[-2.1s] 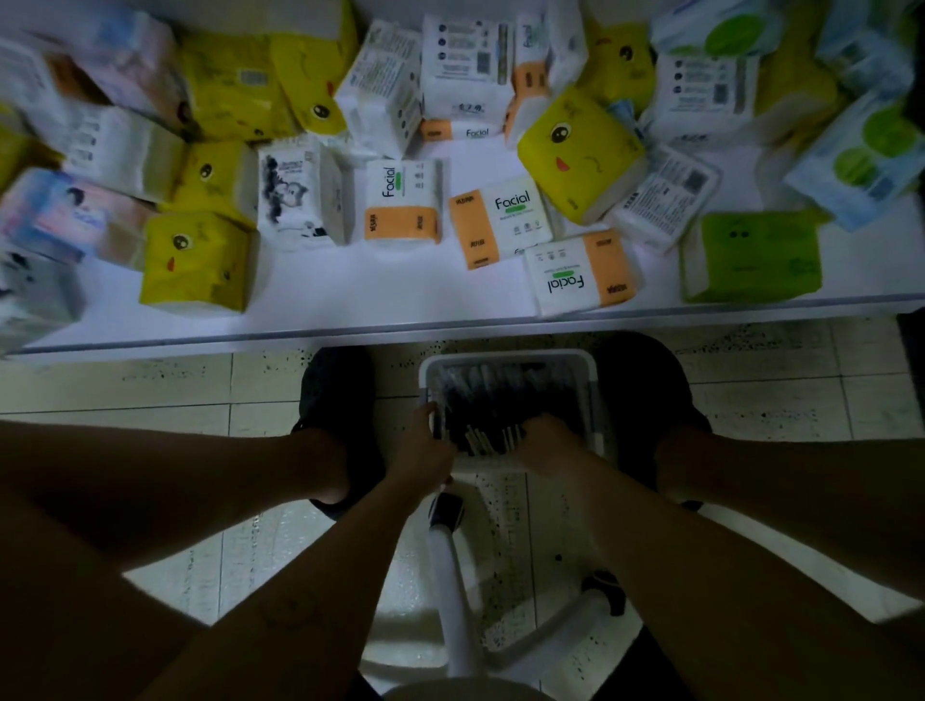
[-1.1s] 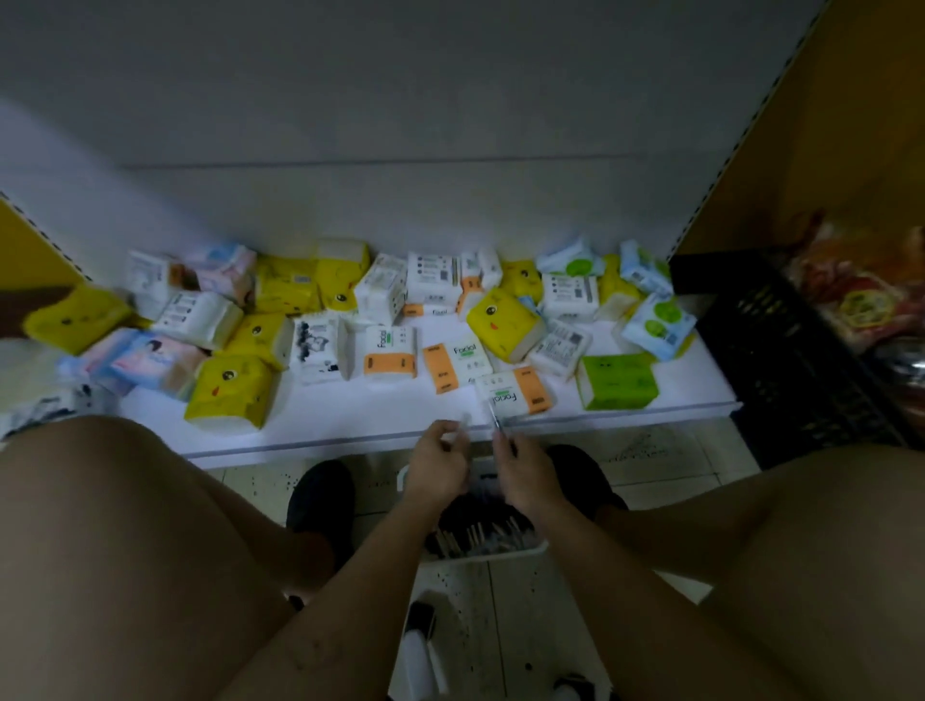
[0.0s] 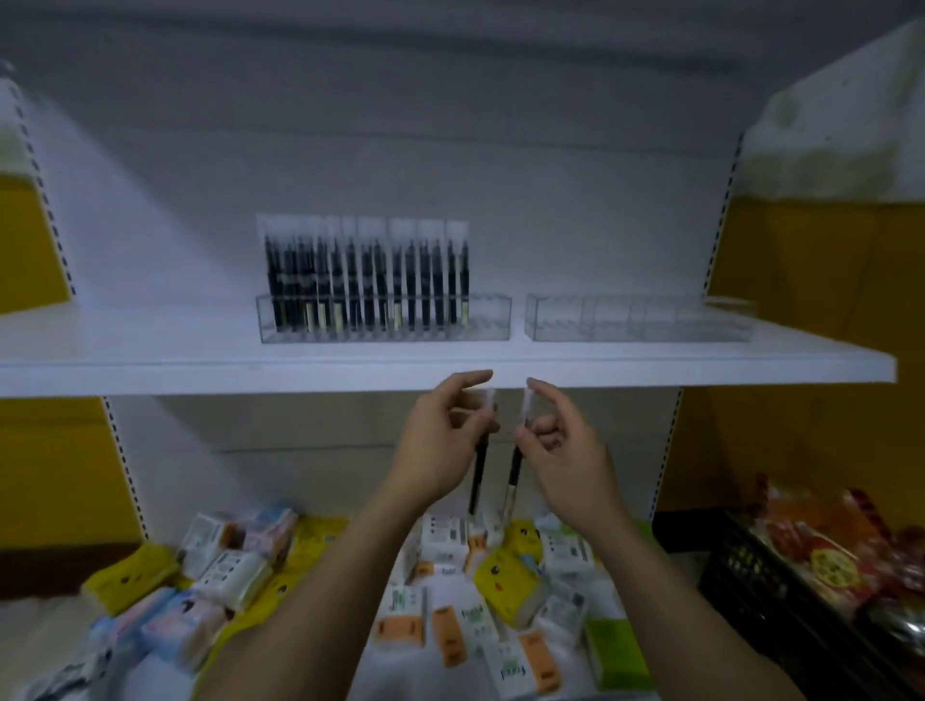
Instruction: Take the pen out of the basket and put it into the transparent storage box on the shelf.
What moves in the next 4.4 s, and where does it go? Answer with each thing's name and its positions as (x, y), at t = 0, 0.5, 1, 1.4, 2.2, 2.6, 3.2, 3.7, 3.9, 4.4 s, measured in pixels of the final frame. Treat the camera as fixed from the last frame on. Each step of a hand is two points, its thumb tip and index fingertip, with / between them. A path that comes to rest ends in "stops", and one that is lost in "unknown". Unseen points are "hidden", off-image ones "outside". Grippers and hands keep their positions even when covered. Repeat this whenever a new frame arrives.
black pen with clear cap: (481, 454) (475, 314) (453, 225) (458, 235) (452, 247) (455, 243) (463, 272) stops
black pen with cream end: (517, 457) (500, 317) (481, 234) (476, 247) (471, 279) stops
left hand: (489, 403)/(495, 378) (485, 257)/(486, 233) (461, 168)/(458, 147) (467, 180)/(465, 161) (457, 188)/(457, 163) (462, 190)/(462, 167) (463, 220)/(459, 204) (454, 225)/(453, 214) (456, 232)/(459, 201) (463, 348)/(464, 319)
right hand: (515, 425)/(525, 381) (496, 288)/(506, 240) (481, 193)/(490, 153) (473, 211)/(478, 174) (474, 265)/(465, 202) (474, 275)/(469, 205) (475, 280)/(475, 207) (476, 286)/(474, 207) (471, 285)/(490, 205) (498, 359)/(499, 319)

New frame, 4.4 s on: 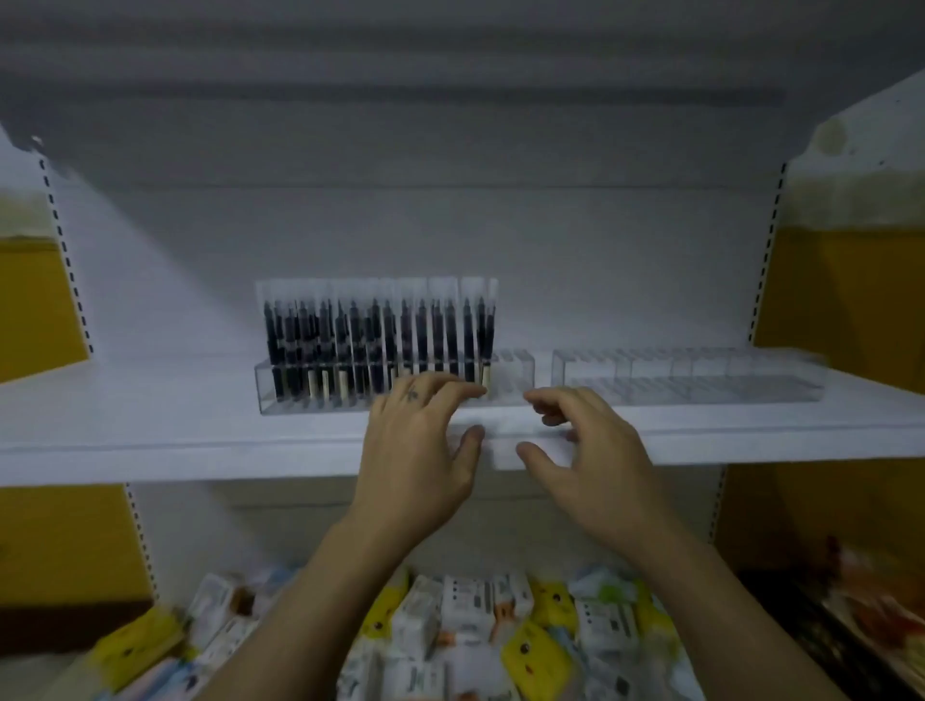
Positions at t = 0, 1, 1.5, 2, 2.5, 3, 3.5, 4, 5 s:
black pen with clear cap: hidden hidden hidden hidden hidden hidden hidden outside (492, 693)
black pen with cream end: hidden hidden hidden hidden hidden hidden hidden outside (544, 687)
left hand: (479, 427)/(479, 393) outside outside outside outside outside outside outside (498, 631)/(504, 620)
right hand: (520, 441)/(520, 394) outside outside outside outside outside outside outside (530, 646)/(522, 663)

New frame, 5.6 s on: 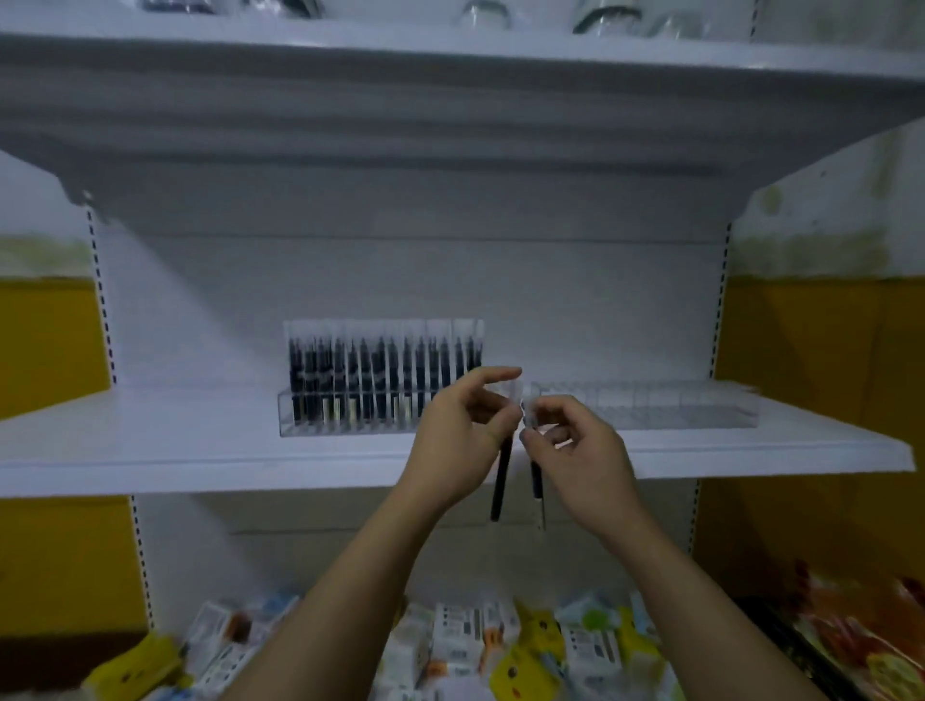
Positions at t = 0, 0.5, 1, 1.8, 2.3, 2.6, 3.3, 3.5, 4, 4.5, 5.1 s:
black pen with clear cap: (504, 455) (497, 318) (496, 330) (484, 354) (484, 349) (481, 371) (485, 369) (485, 369) (485, 369) (485, 369) hidden
black pen with cream end: (535, 463) (523, 356) (516, 330) (498, 368) (497, 371) (496, 374) (496, 368) (496, 368) (496, 368) (496, 368) hidden
left hand: (519, 405)/(524, 369) (503, 272)/(497, 248) (510, 291)/(508, 272) (498, 312)/(495, 301) (492, 309)/(488, 297) (486, 323)/(481, 312) (487, 319)/(482, 289) (480, 338)/(478, 304) (487, 512)/(481, 477) outside/(482, 683) outside
right hand: (520, 427)/(523, 411) (520, 320)/(523, 285) (518, 292)/(527, 270) (500, 341)/(494, 316) (501, 343)/(494, 315) (500, 341)/(492, 315) (506, 346)/(509, 299) (513, 356)/(515, 310) (516, 509)/(513, 467) outside/(510, 695) outside

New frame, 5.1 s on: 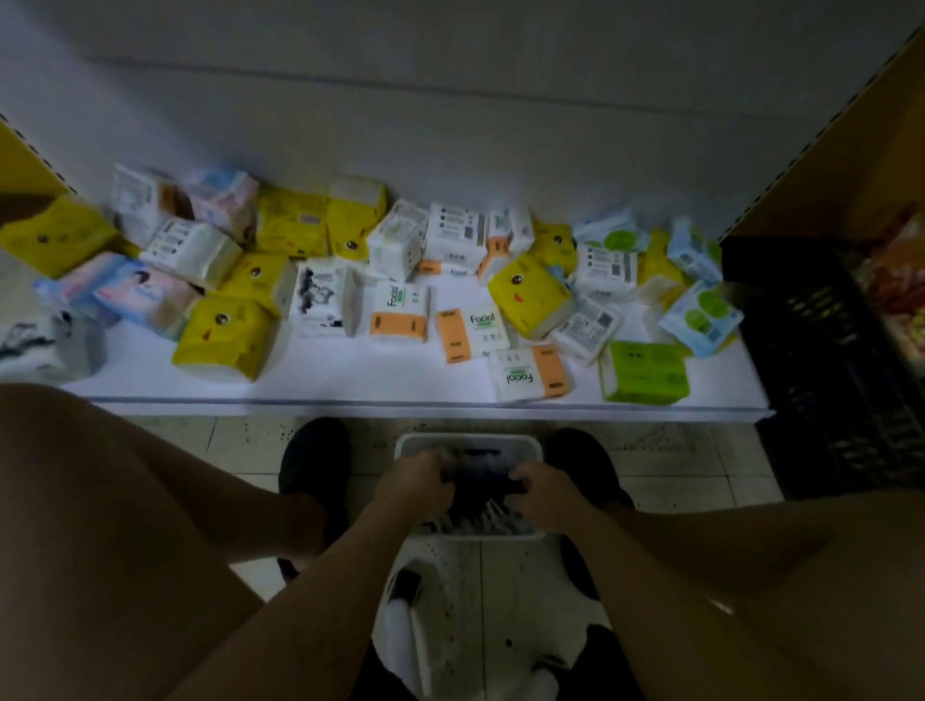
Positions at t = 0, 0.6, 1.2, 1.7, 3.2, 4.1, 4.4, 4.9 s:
black pen with clear cap: hidden hidden hidden (433, 500) (480, 384) outside hidden hidden
black pen with clear cap: hidden hidden hidden hidden (523, 381) (792, 13) hidden hidden
left hand: (449, 482)/(449, 467) (457, 508)/(445, 502) (443, 492)/(443, 499) (429, 504)/(438, 490) (484, 371)/(499, 377) outside unknown
right hand: (509, 498)/(512, 481) (516, 504)/(521, 504) (504, 511)/(509, 517) (488, 520)/(488, 508) (513, 394)/(513, 391) outside unknown

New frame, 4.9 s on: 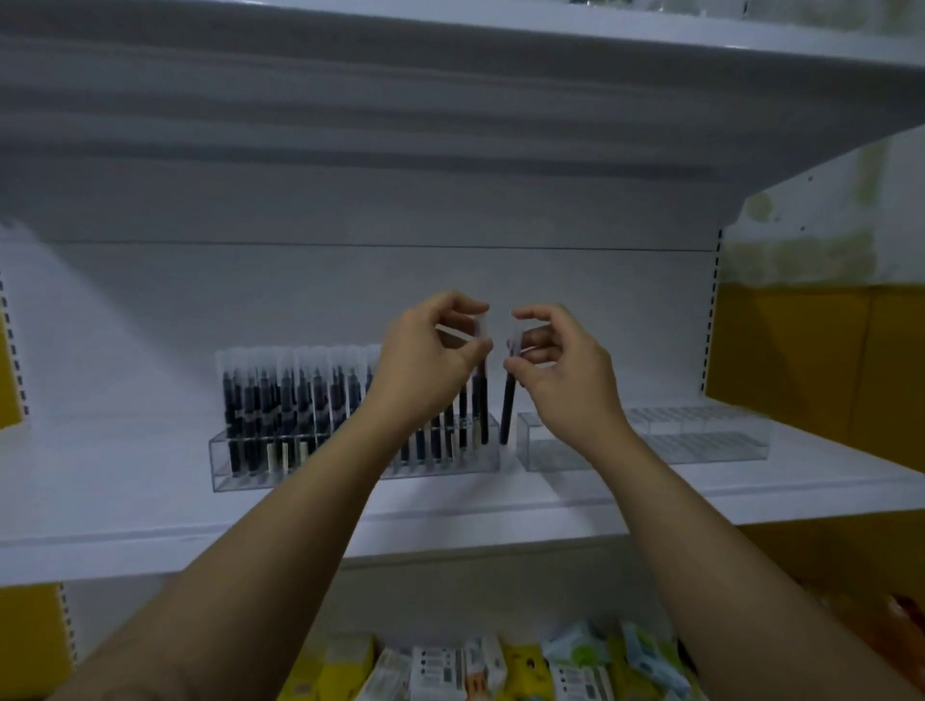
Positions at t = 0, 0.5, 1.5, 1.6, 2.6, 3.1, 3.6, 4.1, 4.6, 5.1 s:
black pen with clear cap: (483, 383) (463, 360) (464, 400) stops
black pen with clear cap: (509, 390) (483, 369) (478, 400) stops
left hand: (491, 332)/(488, 307) (468, 311)/(466, 293) (469, 349)/(466, 333) (468, 354)/(468, 327) outside/(479, 667) outside outside outside outside outside
right hand: (504, 354)/(514, 312) (480, 335)/(487, 299) (481, 393)/(479, 332) (481, 396)/(485, 328) outside/(505, 645) outside outside outside outside outside

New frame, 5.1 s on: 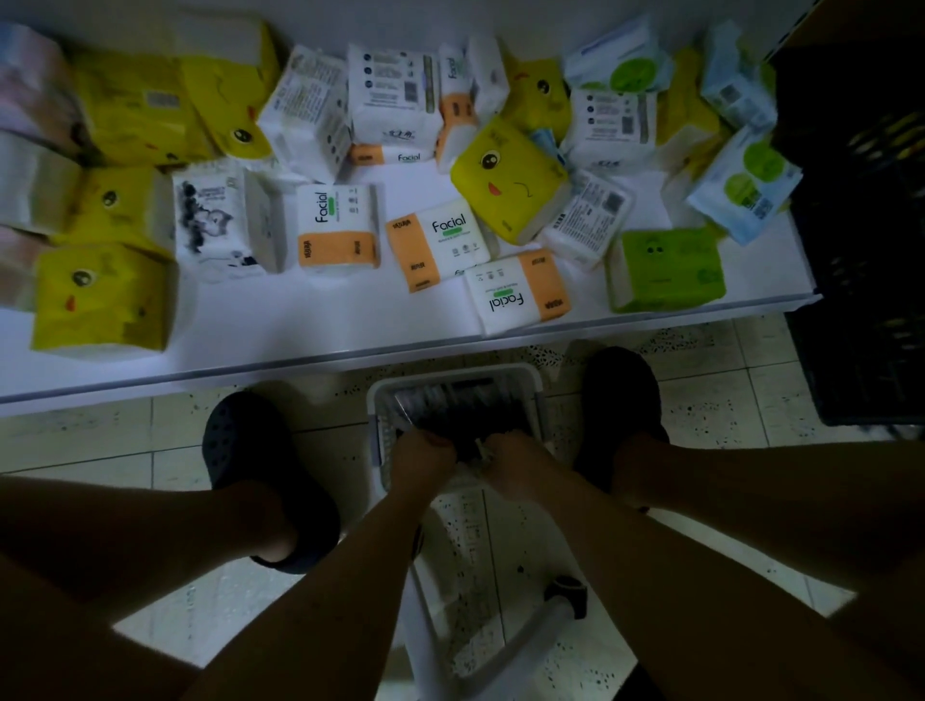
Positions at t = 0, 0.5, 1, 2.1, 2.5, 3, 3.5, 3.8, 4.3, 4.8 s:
black pen with clear cap: hidden (397, 456) (425, 436) (490, 304) hidden hidden hidden hidden hidden hidden
black pen with cream end: hidden hidden (491, 458) (637, 312) hidden hidden hidden hidden hidden hidden
left hand: (446, 450)/(448, 456) (411, 464)/(408, 435) (430, 425)/(440, 441) (495, 45)/outside unknown
right hand: (479, 461)/(492, 472) (480, 468)/(479, 451) (499, 464)/(491, 469) (614, 194)/(648, 162) unknown

